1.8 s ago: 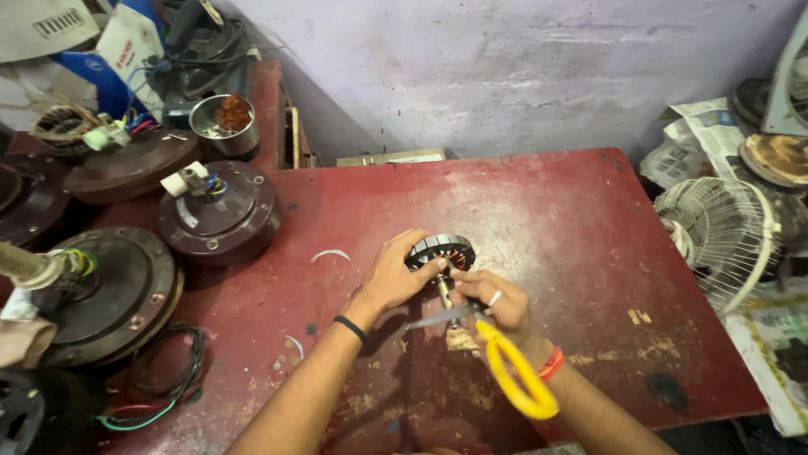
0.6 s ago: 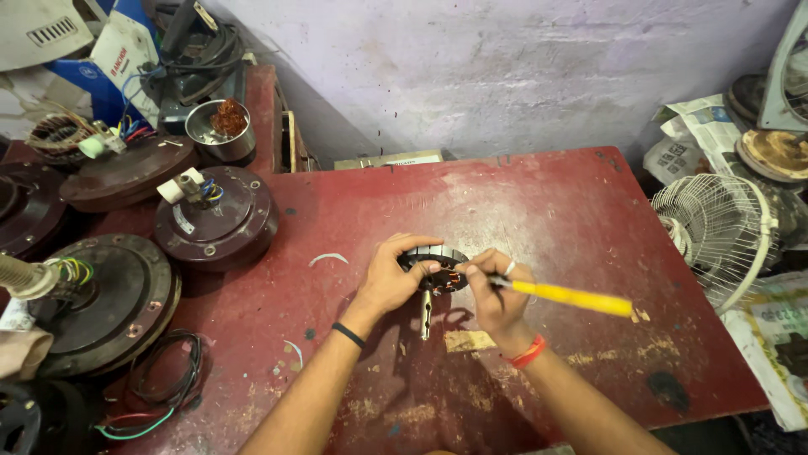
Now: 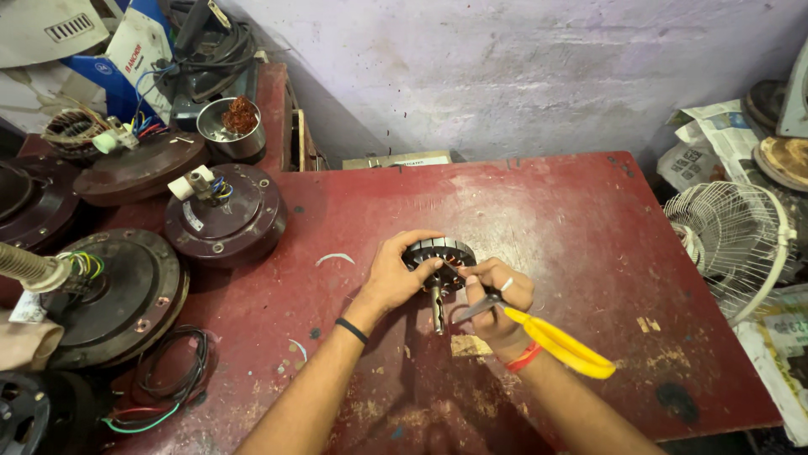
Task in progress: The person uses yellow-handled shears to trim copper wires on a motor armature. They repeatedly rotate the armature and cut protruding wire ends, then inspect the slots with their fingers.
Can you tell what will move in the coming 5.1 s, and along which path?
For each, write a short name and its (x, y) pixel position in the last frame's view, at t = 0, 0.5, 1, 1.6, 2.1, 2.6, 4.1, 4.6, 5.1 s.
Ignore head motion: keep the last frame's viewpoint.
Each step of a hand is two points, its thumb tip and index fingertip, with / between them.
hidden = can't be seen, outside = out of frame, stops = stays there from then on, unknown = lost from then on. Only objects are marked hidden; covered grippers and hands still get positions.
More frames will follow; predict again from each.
black motor armature with copper windings and shaft: (438, 262) (438, 263) (435, 258) (433, 263) (436, 267) (432, 305) (426, 319) (433, 320) (435, 324)
yellow-handled shears: (497, 302) (499, 242) (461, 314) (517, 267) (516, 315) (527, 322) (464, 293) (478, 252) (467, 243)
left hand: (438, 264)/(439, 238) (437, 261)/(436, 238) (430, 259)/(431, 233) (433, 261)/(425, 248) (435, 271)/(429, 254) (413, 314)/(425, 297) (415, 335)/(417, 310) stops
right hand: (474, 276)/(480, 289) (474, 239)/(476, 256) (448, 281)/(449, 286) (484, 253)/(472, 257) (485, 289)/(481, 297) (496, 312)/(506, 309) (450, 305)/(445, 301) (455, 267)/(466, 274) (449, 257)/(466, 262)

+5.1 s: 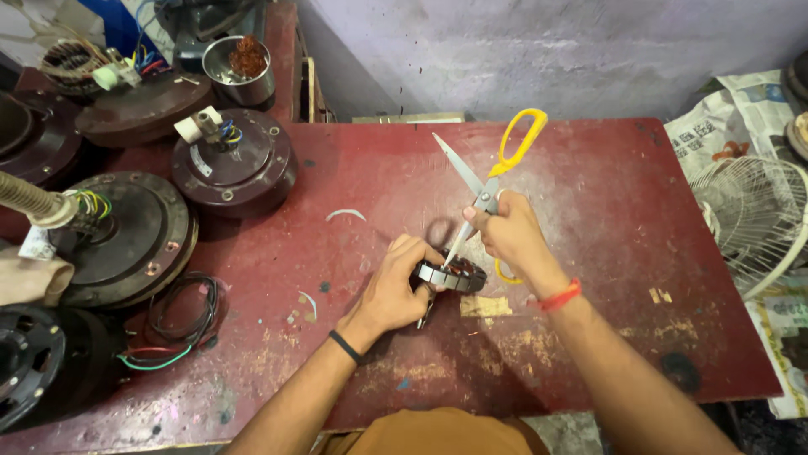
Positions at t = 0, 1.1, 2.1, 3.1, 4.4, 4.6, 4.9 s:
yellow-handled shears: (486, 197) (488, 241) (512, 219) (494, 242) (527, 270) stops
right hand: (466, 211)/(483, 217) (468, 248)/(477, 256) (489, 224)/(490, 235) (476, 247)/(480, 254) (455, 294)/(451, 260) (474, 285)/(455, 257) (458, 255)/(447, 250)

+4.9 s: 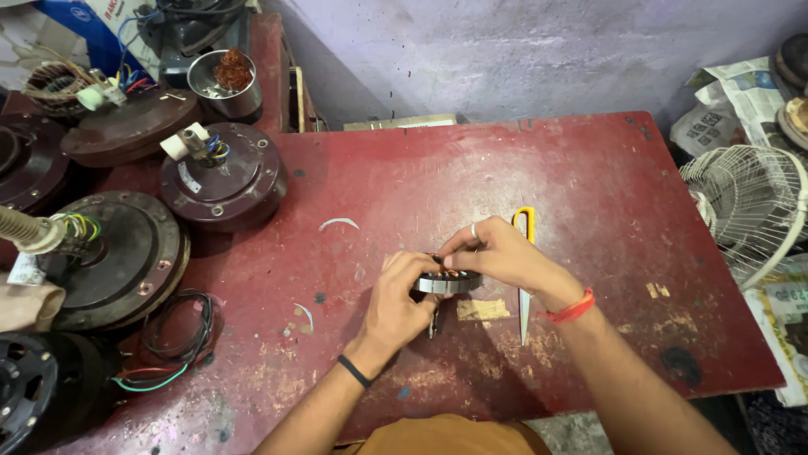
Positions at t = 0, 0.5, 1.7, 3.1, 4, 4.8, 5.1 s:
black motor armature with copper windings and shaft: (444, 278) (447, 280) (444, 279) (441, 225) stops
left hand: (436, 290)/(436, 267) (438, 292)/(432, 273) (443, 300)/(440, 272) (434, 216)/(435, 206) (433, 221)/(434, 215) (429, 212)/(425, 208) (441, 224)/(424, 195)
right hand: (454, 262)/(442, 258) (458, 273)/(450, 271) (460, 277)/(453, 273) (453, 220)/(458, 198) (453, 220)/(457, 203) (448, 257)/(449, 248) (447, 276)/(445, 265)

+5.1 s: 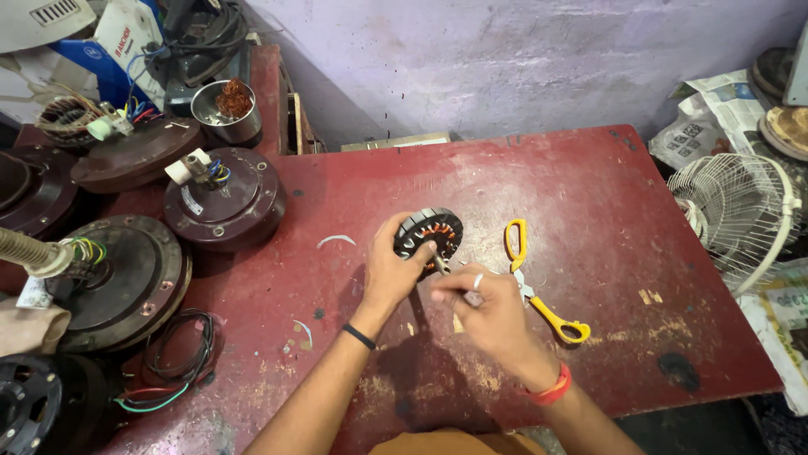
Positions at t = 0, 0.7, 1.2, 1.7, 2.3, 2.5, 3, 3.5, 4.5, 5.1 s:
black motor armature with copper windings and shaft: (428, 240) (443, 258) (447, 271) (449, 285) (445, 291) stops
left hand: (432, 243)/(414, 215) (453, 271)/(445, 245) (458, 280)/(462, 250) (449, 315)/(450, 279) (423, 303)/(433, 292) (426, 300)/(433, 290) (442, 321)/(441, 296) (444, 331)/(445, 293) (424, 345)/(456, 332) (431, 319)/(442, 284)
right hand: (438, 294)/(436, 283) (450, 213)/(451, 204) (451, 209)/(456, 206) (493, 262)/(497, 257) (481, 316)/(485, 320) (476, 324)/(483, 332) (510, 364)/(507, 346) (480, 305)/(480, 294) (466, 383)/(460, 373) (463, 315)/(461, 312)

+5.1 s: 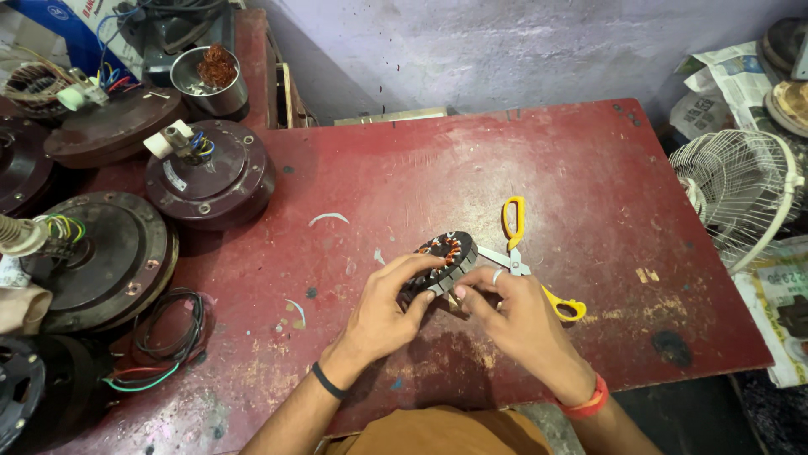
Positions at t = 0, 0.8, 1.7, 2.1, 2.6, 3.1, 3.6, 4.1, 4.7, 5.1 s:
black motor armature with copper windings and shaft: (442, 265) (441, 263) (444, 265) (439, 275) (436, 274) (430, 224) (437, 219) stops
left hand: (428, 296)/(440, 260) (439, 292)/(437, 269) (435, 258)/(429, 256) (428, 272)/(425, 267) (437, 310)/(434, 277) (425, 208)/(425, 190) (437, 208)/(432, 190) (439, 211)/(434, 196) (442, 216)/(430, 197) (438, 213)/(423, 195)
right hand: (461, 291)/(459, 289) (454, 291)/(454, 286) (470, 287)/(470, 281) (454, 302)/(459, 303) (469, 306)/(476, 309) (449, 326)/(451, 323) (503, 268)/(507, 259) (441, 229)/(446, 223) (427, 302)/(429, 285) (475, 374)/(451, 350)

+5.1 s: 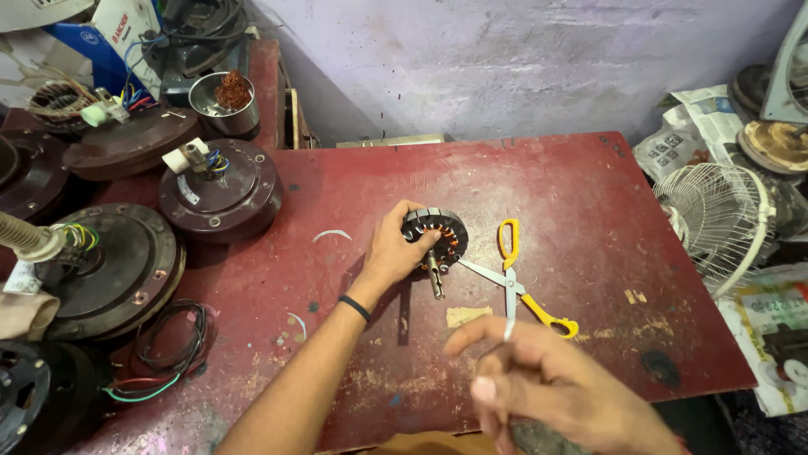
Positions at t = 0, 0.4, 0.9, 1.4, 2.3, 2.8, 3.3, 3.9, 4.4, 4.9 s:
black motor armature with copper windings and shaft: (434, 240) (438, 243) (446, 245) (450, 251) (445, 249) (439, 251) (430, 238) (431, 238) (434, 244) (436, 246)
left hand: (437, 234)/(422, 217) (434, 242)/(437, 225) (430, 239)/(444, 220) (442, 245)/(451, 230) (440, 246)/(445, 233) (424, 243)/(431, 233) (408, 222)/(415, 220) (410, 225)/(418, 217) (412, 233)/(424, 221) (415, 229)/(427, 227)
right hand: (475, 382)/(452, 362) (456, 261)/(465, 260) (448, 273)/(443, 265) (464, 228)/(464, 227) (465, 249)/(469, 236) (457, 260)/(455, 258) (446, 253)/(441, 249) (454, 239)/(448, 234) (472, 221)/(466, 219) (466, 264)/(460, 258)

